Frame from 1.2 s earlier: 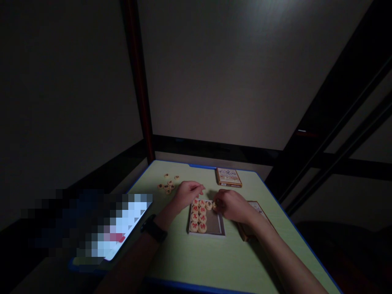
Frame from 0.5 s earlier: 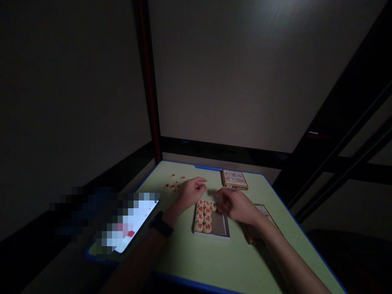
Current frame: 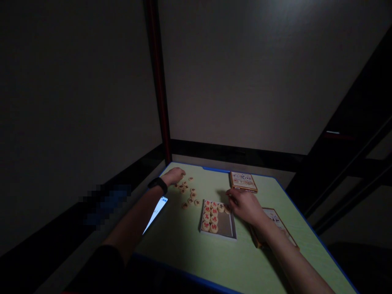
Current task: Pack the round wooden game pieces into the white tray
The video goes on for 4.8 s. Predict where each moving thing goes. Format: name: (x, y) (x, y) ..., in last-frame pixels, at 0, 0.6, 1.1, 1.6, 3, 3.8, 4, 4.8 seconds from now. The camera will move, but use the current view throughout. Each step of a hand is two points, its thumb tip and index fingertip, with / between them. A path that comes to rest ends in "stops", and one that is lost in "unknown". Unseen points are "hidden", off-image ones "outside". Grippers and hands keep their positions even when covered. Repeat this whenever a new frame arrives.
round wooden piece with dark character: (185, 205) (185, 205) (185, 205) (186, 203) (224, 193) hidden hidden (221, 215)
left hand: (181, 176)/(185, 176) (184, 183)/(185, 183) (187, 189)/(185, 192) (186, 203)/(186, 207) (222, 195)/(226, 193) (212, 193)/(216, 190) (213, 193)/(217, 191) (222, 209)/(221, 195)
right hand: (232, 198)/(227, 196) (232, 199)/(226, 196) (232, 198)/(228, 196) (232, 198)/(228, 197) (224, 192)/(225, 192) (226, 215)/(222, 214) (227, 214)/(221, 213) (222, 206)/(215, 199)

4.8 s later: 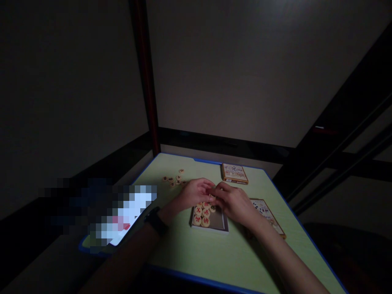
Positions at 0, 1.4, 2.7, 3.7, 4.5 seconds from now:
left hand: (215, 202)/(213, 187) (202, 195)/(210, 186) (174, 175)/(177, 172) (171, 180)/(175, 177) (184, 170)/(184, 170)
right hand: (214, 199)/(207, 191) (218, 210)/(214, 210) (223, 199)/(215, 197) (222, 197)/(216, 197) (219, 196)/(216, 196)

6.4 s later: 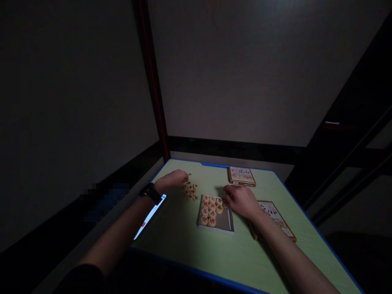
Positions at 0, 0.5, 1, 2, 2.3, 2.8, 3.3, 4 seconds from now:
round wooden piece with dark character: hidden hidden hidden (225, 185) (226, 185) (226, 185) (225, 206) hidden
left hand: (184, 185)/(186, 186) (181, 185)/(184, 186) (186, 183)/(189, 185) (219, 182)/(213, 178) (218, 180)/(214, 180) (218, 181)/(216, 178) stops
right hand: (228, 195)/(225, 193) (229, 195)/(224, 193) (229, 195)/(224, 193) (222, 189)/(222, 182) (220, 190)/(221, 182) (225, 187)/(222, 183) (231, 208)/(225, 211) (228, 212)/(223, 213)

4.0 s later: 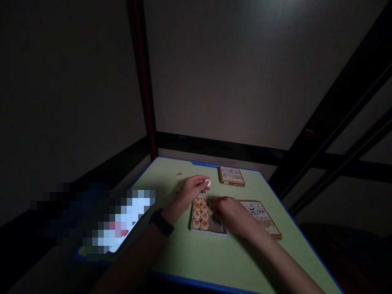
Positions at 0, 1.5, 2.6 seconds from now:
left hand: (212, 183)/(210, 180) (178, 172)/(177, 174) (180, 177)/(183, 177)
right hand: (220, 213)/(215, 214) (220, 213)/(217, 211) (220, 194)/(216, 194)

